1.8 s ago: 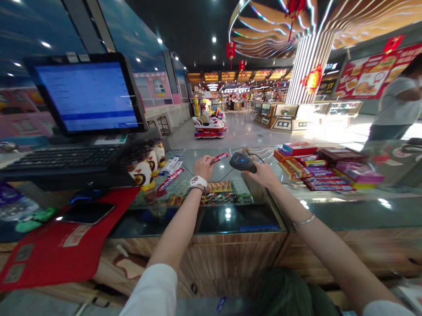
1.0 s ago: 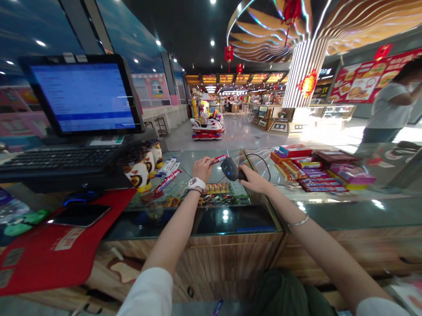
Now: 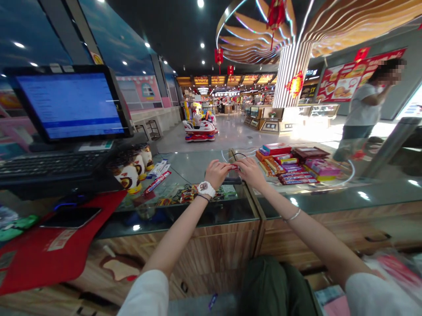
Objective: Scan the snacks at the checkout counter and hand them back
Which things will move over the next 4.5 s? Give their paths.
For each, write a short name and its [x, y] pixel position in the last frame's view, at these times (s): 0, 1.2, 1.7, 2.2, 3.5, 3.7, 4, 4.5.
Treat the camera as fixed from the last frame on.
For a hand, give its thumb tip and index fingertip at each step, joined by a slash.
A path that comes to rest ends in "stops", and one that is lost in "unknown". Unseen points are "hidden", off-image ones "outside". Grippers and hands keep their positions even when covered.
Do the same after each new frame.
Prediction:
red snack stick: [231, 166] [293, 169] [293, 171] [293, 172] hidden hidden hidden hidden
left hand: [230, 169]/[232, 168] [283, 171]/[288, 174] [287, 173]/[290, 171] [290, 174]/[292, 169] [192, 179]/[193, 171] [172, 181]/[174, 173] [159, 188]/[160, 180] [158, 193]/[161, 187]
right hand: [237, 170]/[231, 165] [302, 171]/[297, 166] [298, 170]/[295, 169] [298, 171]/[295, 167] [201, 180]/[194, 167] [185, 185]/[176, 173] [171, 191]/[164, 179] [167, 188]/[160, 181]

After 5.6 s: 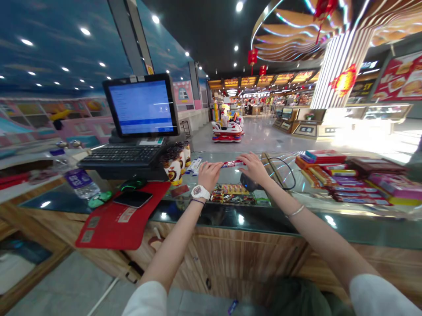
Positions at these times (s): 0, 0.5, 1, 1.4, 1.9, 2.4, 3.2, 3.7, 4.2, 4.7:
black handheld barcode scanner: [251, 183] [251, 183] [251, 183] [251, 183] [251, 183] [252, 180] [260, 161] [258, 163] [250, 170] [245, 179]
red snack stick: [226, 164] [250, 158] [252, 161] [250, 160] [247, 159] [240, 158] [235, 158] [235, 158] [236, 157] [240, 161]
left hand: [219, 169]/[224, 164] [247, 162]/[251, 158] [245, 164]/[250, 161] [244, 163]/[249, 160] [240, 162]/[245, 159] [234, 162]/[239, 159] [230, 163]/[234, 159] [231, 162]/[234, 160] [232, 160]/[235, 158] [235, 164]/[239, 162]
right hand: [239, 167]/[234, 160] [262, 161]/[258, 158] [261, 163]/[259, 159] [263, 159]/[262, 164] [263, 162]/[260, 162] [252, 193]/[248, 172] [258, 170]/[262, 168] [257, 171]/[261, 167] [254, 181]/[252, 172] [249, 188]/[246, 178]

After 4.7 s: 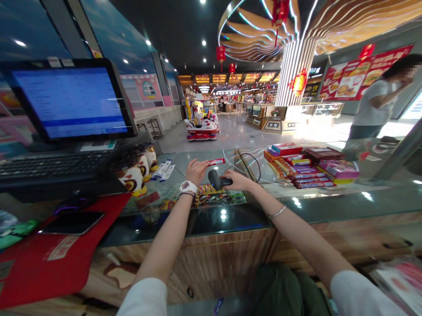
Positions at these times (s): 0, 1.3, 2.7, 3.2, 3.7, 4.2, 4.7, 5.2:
red snack stick: [211, 162] [308, 166] [308, 174] hidden hidden hidden hidden hidden
left hand: [206, 165]/[210, 163] [296, 176]/[306, 173] [303, 179]/[307, 173] [266, 179]/[268, 170] [213, 180]/[213, 171] [178, 176]/[174, 168] [175, 173]/[168, 167] [177, 181]/[174, 175]
right hand: [223, 188]/[219, 179] [319, 173]/[311, 167] [313, 177]/[309, 169] [279, 179]/[275, 166] [221, 183]/[215, 170] [186, 186]/[178, 175] [179, 183]/[176, 174] [184, 182]/[180, 171]

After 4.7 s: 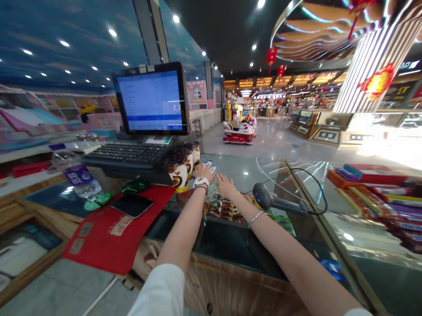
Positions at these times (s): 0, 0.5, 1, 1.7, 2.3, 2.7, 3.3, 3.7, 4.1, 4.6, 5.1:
black handheld barcode scanner: [272, 199] [272, 199] [272, 199] [272, 199] [272, 199] [272, 199] [272, 199] [267, 193] [268, 190] [286, 173] [285, 172]
white and blue snack stick: [210, 169] [215, 175] [218, 202] [223, 194] [242, 176] [276, 167] [270, 163] [268, 163] [262, 161] [255, 163] [254, 164]
white and blue snack stick: hidden [213, 173] [217, 199] [217, 195] stops
white and blue snack sticks: [208, 166] [212, 172] [216, 197] [216, 190] stops
left hand: [215, 173]/[209, 165] [216, 182]/[214, 175] [214, 210]/[217, 198] [219, 199]/[219, 190] [233, 180]/[236, 173] [266, 169]/[269, 163] [258, 165]/[261, 159] [257, 165]/[261, 160] [252, 164]/[255, 160] [249, 168]/[250, 162] [250, 168]/[251, 163]
right hand: [218, 184]/[215, 174] [223, 184]/[220, 172] [233, 202]/[225, 190] [237, 196]/[228, 188] [258, 179]/[248, 172] [285, 170]/[281, 164] [285, 186]/[282, 178] [274, 209]/[269, 192] [277, 202]/[270, 187] [285, 184]/[289, 179] [284, 184]/[289, 179]

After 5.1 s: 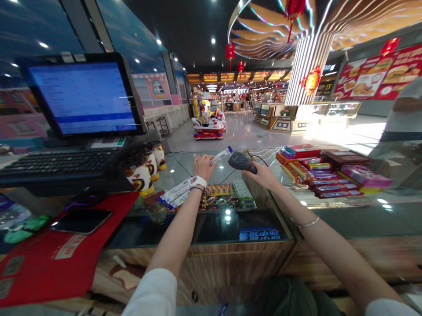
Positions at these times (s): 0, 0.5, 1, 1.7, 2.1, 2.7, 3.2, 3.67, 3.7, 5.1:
black handheld barcode scanner: [242, 162] [235, 171] [230, 182] [235, 180] stops
white and blue snack stick: [217, 158] [219, 156] [226, 159] [278, 173] [319, 170] [330, 166] [326, 169] [327, 176] stops
left hand: [214, 163]/[215, 158] [214, 160]/[216, 155] [221, 163]/[223, 156] [273, 176]/[274, 173] [303, 176]/[310, 170] [311, 171]/[315, 169] [314, 173]/[315, 172] [320, 176]/[318, 168] [320, 176]/[317, 168] [195, 194]/[193, 183]
right hand: [242, 171]/[247, 167] [240, 182]/[236, 171] [237, 191]/[232, 180] [279, 176]/[272, 171] [325, 174]/[315, 169] [332, 176]/[327, 169] [322, 177]/[320, 170] [322, 177]/[322, 167] [323, 177]/[322, 167] [202, 197]/[196, 181]

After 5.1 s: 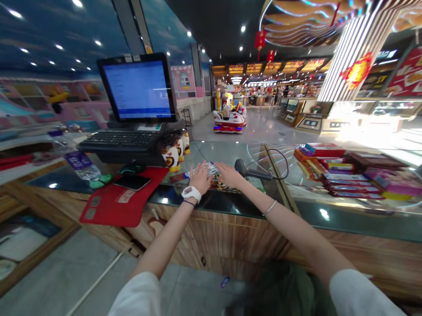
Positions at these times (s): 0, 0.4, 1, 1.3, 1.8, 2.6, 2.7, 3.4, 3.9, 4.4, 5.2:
black handheld barcode scanner: [248, 170] [248, 170] [248, 170] [248, 170] [248, 170] [248, 170] [248, 170] [243, 167] [243, 167] [251, 156] [255, 152]
white and blue snack stick: [211, 171] [208, 172] [212, 177] [212, 170] [233, 150] [247, 147] [247, 147] [240, 147] [240, 147] [236, 145] [235, 146]
left hand: [211, 174]/[210, 165] [210, 179]/[210, 173] [209, 180]/[212, 179] [210, 176]/[213, 173] [229, 155]/[232, 151] [240, 151]/[245, 149] [240, 151]/[243, 149] [235, 151]/[237, 149] [234, 152]/[237, 150] [232, 150]/[233, 148] [231, 151]/[232, 149]
right hand: [217, 178]/[213, 164] [214, 182]/[210, 173] [219, 180]/[214, 177] [219, 174]/[214, 169] [236, 154]/[232, 148] [253, 153]/[253, 143] [254, 157]/[253, 145] [248, 179]/[243, 164] [252, 176]/[244, 166] [253, 164]/[254, 158] [253, 160]/[259, 158]

